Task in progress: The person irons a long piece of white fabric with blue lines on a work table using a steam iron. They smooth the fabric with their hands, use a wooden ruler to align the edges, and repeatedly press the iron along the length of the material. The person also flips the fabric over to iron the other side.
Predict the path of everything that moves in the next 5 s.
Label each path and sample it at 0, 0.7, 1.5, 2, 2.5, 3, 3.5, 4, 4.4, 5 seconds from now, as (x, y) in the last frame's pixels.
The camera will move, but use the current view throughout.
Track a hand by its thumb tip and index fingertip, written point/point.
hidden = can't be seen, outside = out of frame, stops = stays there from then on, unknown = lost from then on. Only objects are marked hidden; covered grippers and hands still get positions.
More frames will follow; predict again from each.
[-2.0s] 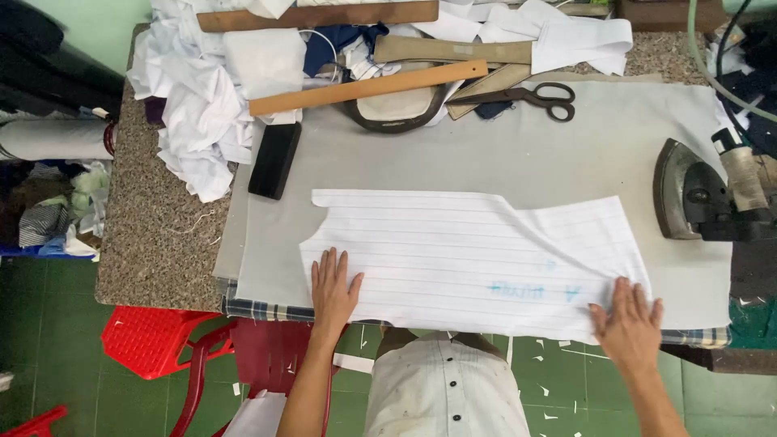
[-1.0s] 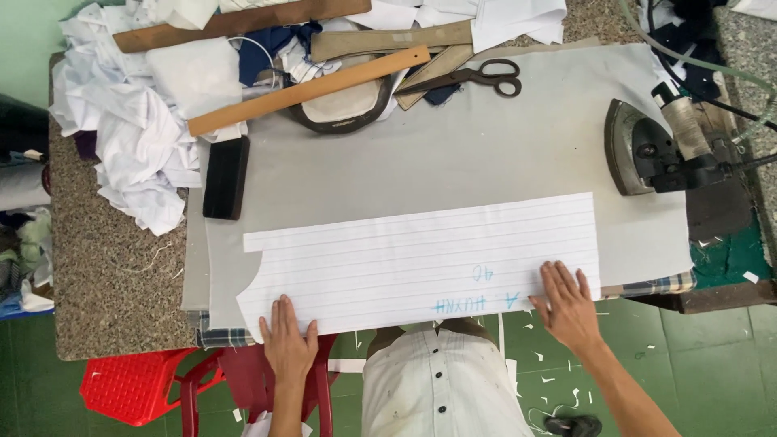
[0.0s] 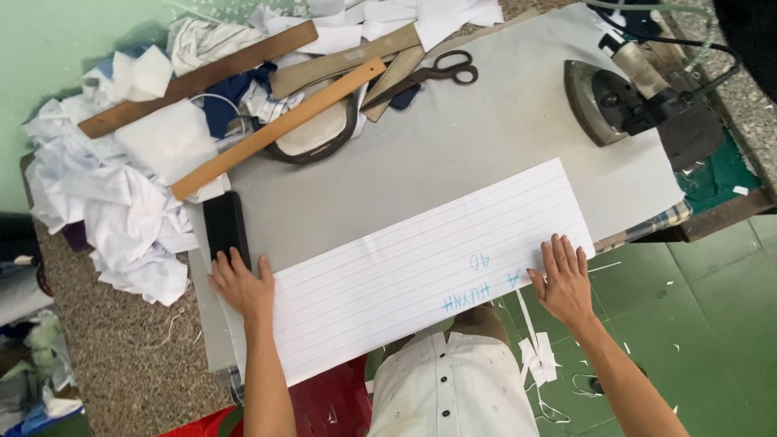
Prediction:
steam iron: (619, 97) (619, 97) (613, 91) (554, 179) (332, 323) (244, 296) (343, 284) (515, 213) (569, 168) (576, 161)
black rectangular block: (226, 228) (450, 231) (407, 142) stops
left hand: (262, 257)/(231, 247) (457, 256)/(438, 239) (608, 266)/(580, 227) (387, 302)/(354, 289) (252, 344)/(218, 345) (248, 351)/(211, 357) (299, 292)/(270, 275) (319, 285)/(292, 264) (339, 262)/(308, 242) (537, 139)/(517, 122)
right hand: (528, 269)/(542, 244) (655, 100)/(652, 83) (603, 72)/(610, 72) (539, 180)/(538, 148) (315, 347)/(312, 317) (217, 311)/(233, 293) (310, 292)/(332, 274) (485, 205)/(505, 195) (536, 166)/(560, 158) (540, 172)/(557, 163)

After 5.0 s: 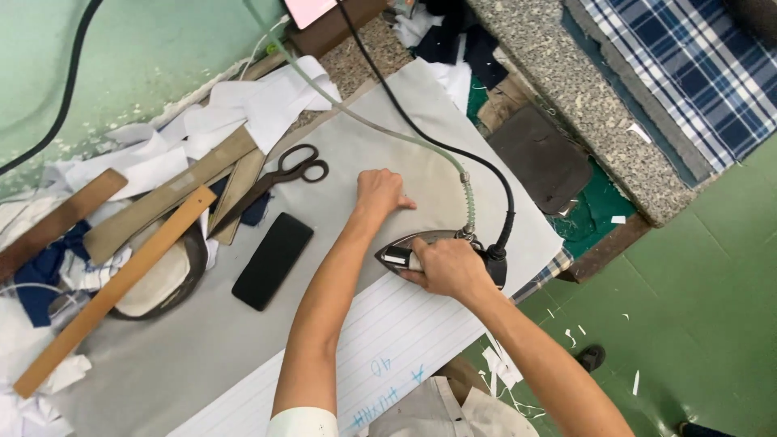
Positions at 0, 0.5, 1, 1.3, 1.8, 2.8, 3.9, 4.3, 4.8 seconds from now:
white striped fabric piece: (346, 382) (346, 382) (346, 382) (346, 382) (346, 382) (356, 357) (352, 366) stops
steam iron: (437, 261) (438, 261) (447, 248) (481, 226) (541, 166) (559, 154) stops
black rectangular block: (272, 261) (271, 261) (322, 290) (401, 294) (381, 175) (393, 162) stops
dark brown wooden ruler: (51, 228) (51, 228) (51, 228) (51, 228) (51, 228) hidden (37, 241) (52, 253) outside
left hand: (416, 208)/(394, 192) (315, 247)/(280, 228) (341, 305)/(316, 279) (422, 308)/(408, 280) (432, 200)/(422, 181) outside (227, 418)/(194, 421) (227, 420)/(198, 420) outside
right hand: (405, 279)/(424, 258) (403, 279)/(414, 254) (418, 265)/(432, 246) (461, 245)/(474, 221) (539, 145)/(559, 130) (473, 344)/(470, 298) (113, 190)/(79, 184) (123, 225)/(124, 215) outside

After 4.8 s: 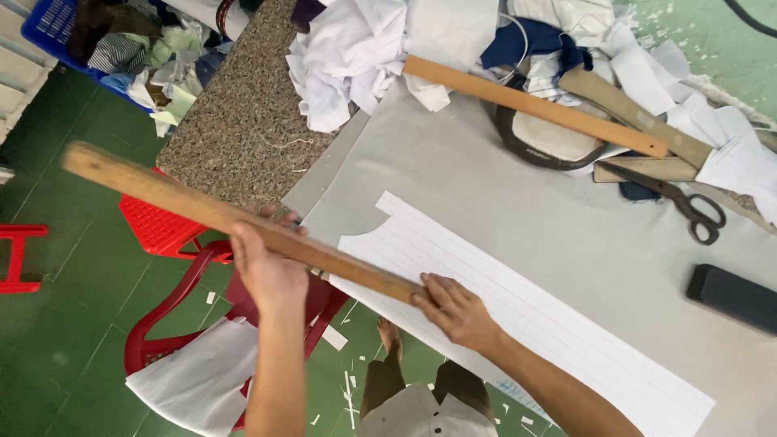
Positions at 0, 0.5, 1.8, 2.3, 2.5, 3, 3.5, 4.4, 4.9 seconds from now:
white striped fabric piece: (522, 334) (522, 334) (522, 334) (522, 334) (522, 334) (503, 333) (503, 331) (573, 360) (559, 346)
steam iron: outside outside outside outside outside outside outside outside (776, 367)
dark brown wooden ruler: (249, 225) (290, 297) (303, 289) (467, 201) (506, 188) stops
left hand: (235, 226)/(244, 207) (319, 275)/(316, 258) (335, 265)/(327, 250) (507, 218)/(532, 206) (526, 220)/(549, 200) (406, 316)/(387, 280) (437, 339)/(429, 299) (600, 310)/(607, 289) outside/(644, 433)
right hand: (424, 310)/(413, 295) (390, 244)/(391, 211) (398, 243)/(399, 214) (566, 377)/(580, 358) (580, 404)/(592, 386) outside/(599, 420) outside outside outside

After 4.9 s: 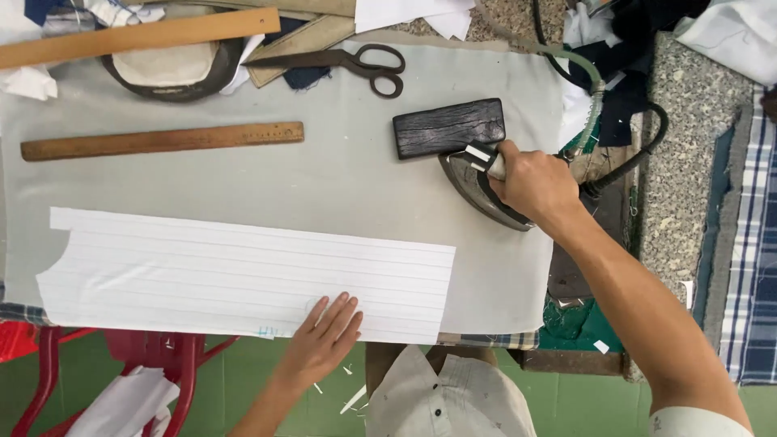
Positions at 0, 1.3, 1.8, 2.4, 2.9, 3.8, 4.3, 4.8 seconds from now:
steam iron: (504, 182) (505, 182) (505, 182) (505, 182) (505, 182) (407, 255) (547, 262) (598, 254)
left hand: (359, 331)/(360, 316) (92, 297)/(56, 287) (240, 332)/(226, 291) (434, 277)/(424, 259) (432, 274)/(423, 261) (314, 290)/(287, 278) (370, 285)/(349, 262) (459, 282)/(439, 244)
right hand: (497, 177)/(507, 155) (352, 342)/(348, 314) (474, 240)/(476, 221) (517, 223)/(521, 188) (535, 218)/(522, 186) (368, 279)/(386, 257) (528, 257)/(555, 246) (608, 244)/(640, 229)

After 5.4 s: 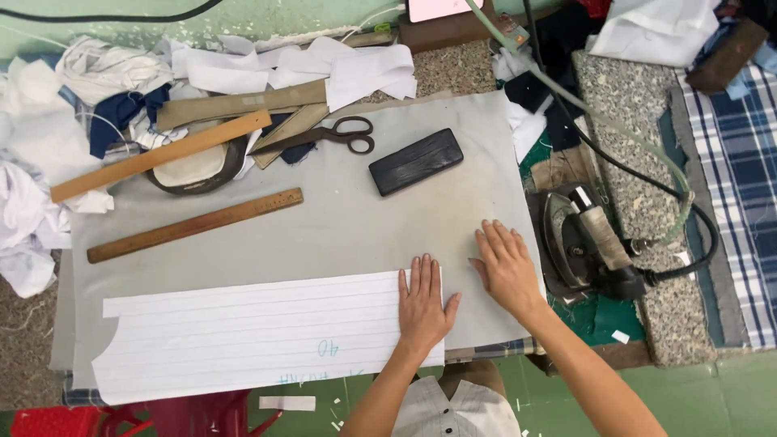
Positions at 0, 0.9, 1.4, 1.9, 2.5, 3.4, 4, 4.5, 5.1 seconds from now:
steam iron: (585, 243) (585, 243) (585, 243) (585, 243) (585, 243) (585, 243) (580, 238) (599, 245) (511, 269)
left hand: (460, 294)/(436, 263) (389, 318)/(379, 303) (407, 278)/(397, 260) (421, 302)/(401, 276) (447, 304)/(427, 274) (451, 304)/(428, 273) (449, 302)/(432, 274) stops
right hand: (471, 259)/(476, 233) (444, 267)/(438, 264) (434, 270)/(431, 266) (441, 275)/(437, 275) (443, 289)/(436, 272) (443, 290)/(435, 270) (548, 230)/(556, 206) (593, 243)/(601, 219) (490, 290)/(487, 254)

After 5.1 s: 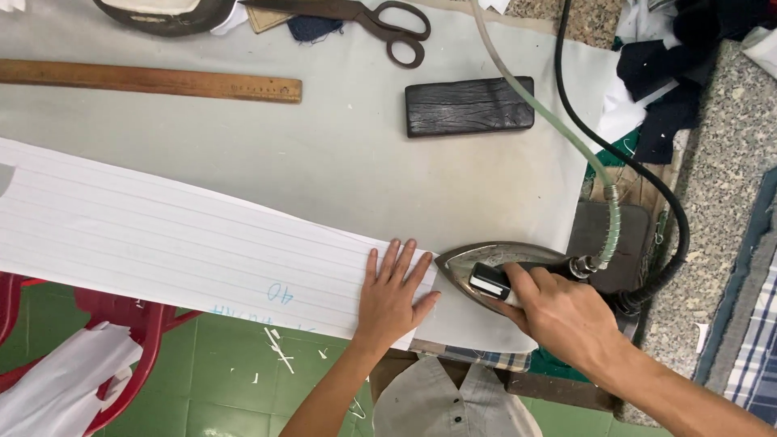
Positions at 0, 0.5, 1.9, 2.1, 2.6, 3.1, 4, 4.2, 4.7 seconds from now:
steam iron: (522, 282) (519, 277) (491, 264) (491, 263) (477, 258) (461, 253) stops
left hand: (439, 290)/(429, 254) (440, 289)/(428, 253) (390, 274)/(373, 238) (384, 274)/(369, 238) (383, 273)/(369, 237) (357, 265)/(338, 230) (372, 264)/(355, 225) (367, 268)/(350, 232) (351, 268)/(335, 231)
right hand: (496, 305)/(512, 264) (495, 301)/(506, 263) (466, 284)/(475, 248) (467, 287)/(475, 247) (451, 279)/(460, 245) (435, 275)/(444, 242) stops

